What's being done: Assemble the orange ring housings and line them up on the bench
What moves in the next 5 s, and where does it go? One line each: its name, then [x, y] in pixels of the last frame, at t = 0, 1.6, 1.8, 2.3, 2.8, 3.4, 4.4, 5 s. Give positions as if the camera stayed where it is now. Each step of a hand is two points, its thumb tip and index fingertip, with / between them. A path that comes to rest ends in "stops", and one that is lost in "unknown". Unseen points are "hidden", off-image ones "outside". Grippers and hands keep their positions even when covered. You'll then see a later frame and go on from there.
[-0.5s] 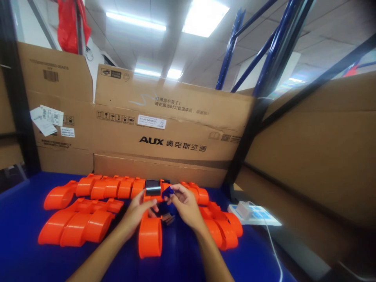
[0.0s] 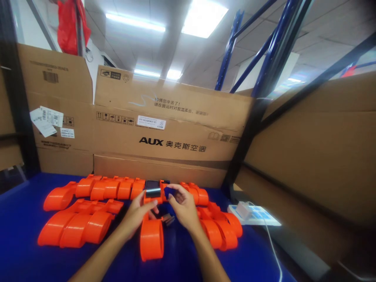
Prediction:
orange ring housing: [152, 233] [153, 232] [152, 234] [150, 238] [145, 235] [142, 231] stops
small blue plastic clip: [169, 192] [159, 200] [161, 198] [161, 200] [154, 197] [148, 193] stops
blue plastic cover plate: hidden hidden hidden hidden hidden [168, 249] [168, 249] [169, 231]
left hand: [157, 200]/[156, 195] [157, 197]/[157, 193] [157, 199]/[157, 194] [161, 206]/[163, 191] [152, 194]/[161, 191] [146, 191]/[159, 191] stops
right hand: [168, 194]/[167, 186] [162, 201]/[164, 206] [166, 198]/[167, 203] [164, 198]/[162, 189] [167, 195]/[164, 197] [165, 232]/[164, 229] [163, 243]/[165, 233] [165, 221]/[168, 218]

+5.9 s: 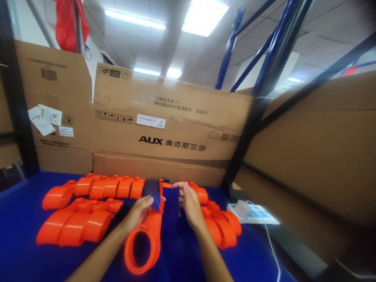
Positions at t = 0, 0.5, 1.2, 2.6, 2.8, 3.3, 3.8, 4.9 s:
orange ring housing: [145, 239] [148, 229] [162, 210] [149, 193] [148, 193] [149, 192] [150, 191] [177, 177]
small blue plastic clip: [155, 201] [150, 192] [146, 188] hidden hidden hidden hidden hidden
blue plastic cover plate: [171, 205] [161, 194] [164, 187] [161, 197] [160, 199] [157, 200] [156, 200] [169, 162]
left hand: [154, 197]/[163, 195] [150, 191]/[159, 186] [147, 191]/[146, 185] [147, 194]/[144, 175] [147, 193]/[144, 177] [148, 192]/[141, 182] [147, 191]/[141, 180] [137, 182]/[145, 181]
right hand: [182, 183]/[173, 185] [165, 195]/[160, 185] [173, 192]/[168, 183] [161, 207]/[164, 185] [161, 207]/[163, 185] [160, 209]/[161, 187] [159, 209]/[162, 186] [178, 185]/[179, 185]

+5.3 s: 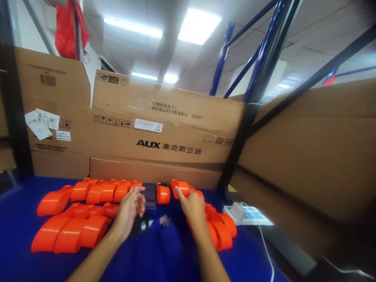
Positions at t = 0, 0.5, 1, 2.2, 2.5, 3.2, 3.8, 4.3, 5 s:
orange ring housing: [180, 189] [177, 191] [175, 194] stops
orange ring housing: [185, 193] [185, 193] [185, 193] [187, 192] [190, 181] [145, 210] [143, 215] [142, 216] [149, 220]
small metal blade: hidden hidden hidden hidden hidden [165, 220] [164, 219] [162, 212] [159, 202]
left hand: [136, 188]/[143, 188] [139, 189]/[145, 190] [140, 190]/[146, 191] [143, 192]/[148, 192] [144, 193]/[149, 192] [139, 189]/[149, 196] [142, 191]/[150, 203] [143, 191]/[150, 203] [148, 195]/[150, 194]
right hand: [177, 187]/[185, 195] [175, 188]/[184, 193] [185, 190]/[186, 189] [186, 192]/[190, 187] [188, 185]/[194, 179] [169, 199]/[164, 200] [166, 216]/[162, 212] [166, 209]/[164, 206] [161, 198]/[160, 192]

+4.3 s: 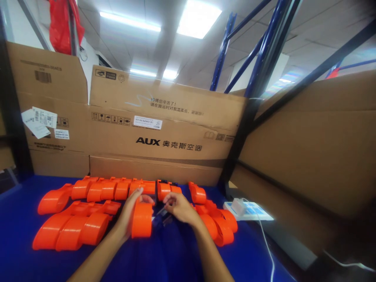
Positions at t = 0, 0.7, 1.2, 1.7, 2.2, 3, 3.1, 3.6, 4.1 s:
orange ring housing: [142, 214] [149, 219] [148, 219] [147, 220] [146, 222] [144, 223] [144, 222] [148, 223] [149, 221]
small metal blade: [163, 209] [160, 200] [165, 193] [162, 195] [167, 197] [167, 186] [168, 186] [168, 187] [164, 185]
left hand: [143, 188]/[151, 200] [149, 193]/[151, 191] [147, 192]/[150, 190] [147, 193]/[152, 192] [149, 193]/[151, 192] [146, 191]/[151, 195] [145, 191]/[150, 195] [148, 191]/[151, 188] [149, 191]/[152, 188]
right hand: [167, 206]/[165, 203] [161, 195]/[161, 189] [163, 192]/[163, 191] [162, 194]/[158, 187] [161, 197]/[162, 195] [169, 188]/[169, 187] [170, 188]/[169, 187] [170, 188]/[169, 190] [171, 188]/[170, 183]

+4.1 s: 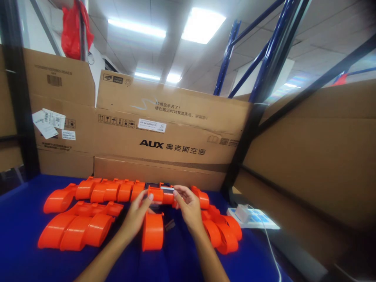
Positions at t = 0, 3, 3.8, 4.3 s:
orange ring housing: [153, 225] [141, 217] [154, 228] [146, 229]
black roller: hidden [161, 194] [154, 191] [151, 191]
left hand: [152, 195]/[154, 191] [142, 187]/[144, 194] [154, 198]/[154, 192] [149, 198]/[150, 199]
right hand: [174, 192]/[174, 186] [164, 198]/[163, 196] [163, 195]/[160, 188] [170, 204]/[170, 207]

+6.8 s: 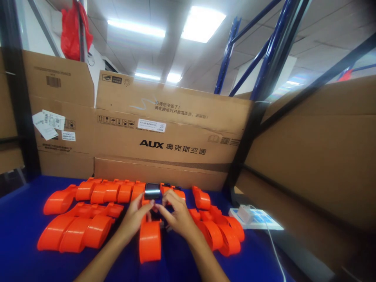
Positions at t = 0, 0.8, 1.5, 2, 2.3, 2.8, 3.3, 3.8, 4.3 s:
orange ring housing: [150, 236] [149, 240] [147, 237] [151, 250] [148, 244] [163, 220] [166, 219] [155, 202] [150, 200]
small blue plastic clip: [160, 205] [159, 204] [153, 200] [160, 213] [150, 205] [149, 197] [149, 197] hidden hidden
blue plastic cover plate: hidden hidden [172, 244] [175, 225] [168, 213] [172, 194] [166, 200] [166, 204] [164, 207]
left hand: [155, 200]/[155, 195] [160, 207]/[163, 195] [152, 199]/[157, 197] [158, 210]/[164, 202] [152, 202]/[161, 196] [149, 200]/[149, 190] [151, 202]/[149, 191] [150, 206]/[148, 186] [153, 200]/[148, 191]
right hand: [159, 204]/[165, 209] [163, 197]/[164, 190] [175, 222]/[174, 216] [177, 208]/[178, 205] [170, 196]/[167, 193] [169, 197]/[168, 189] [165, 203]/[164, 192] [160, 214]/[163, 191] [158, 216]/[161, 191]

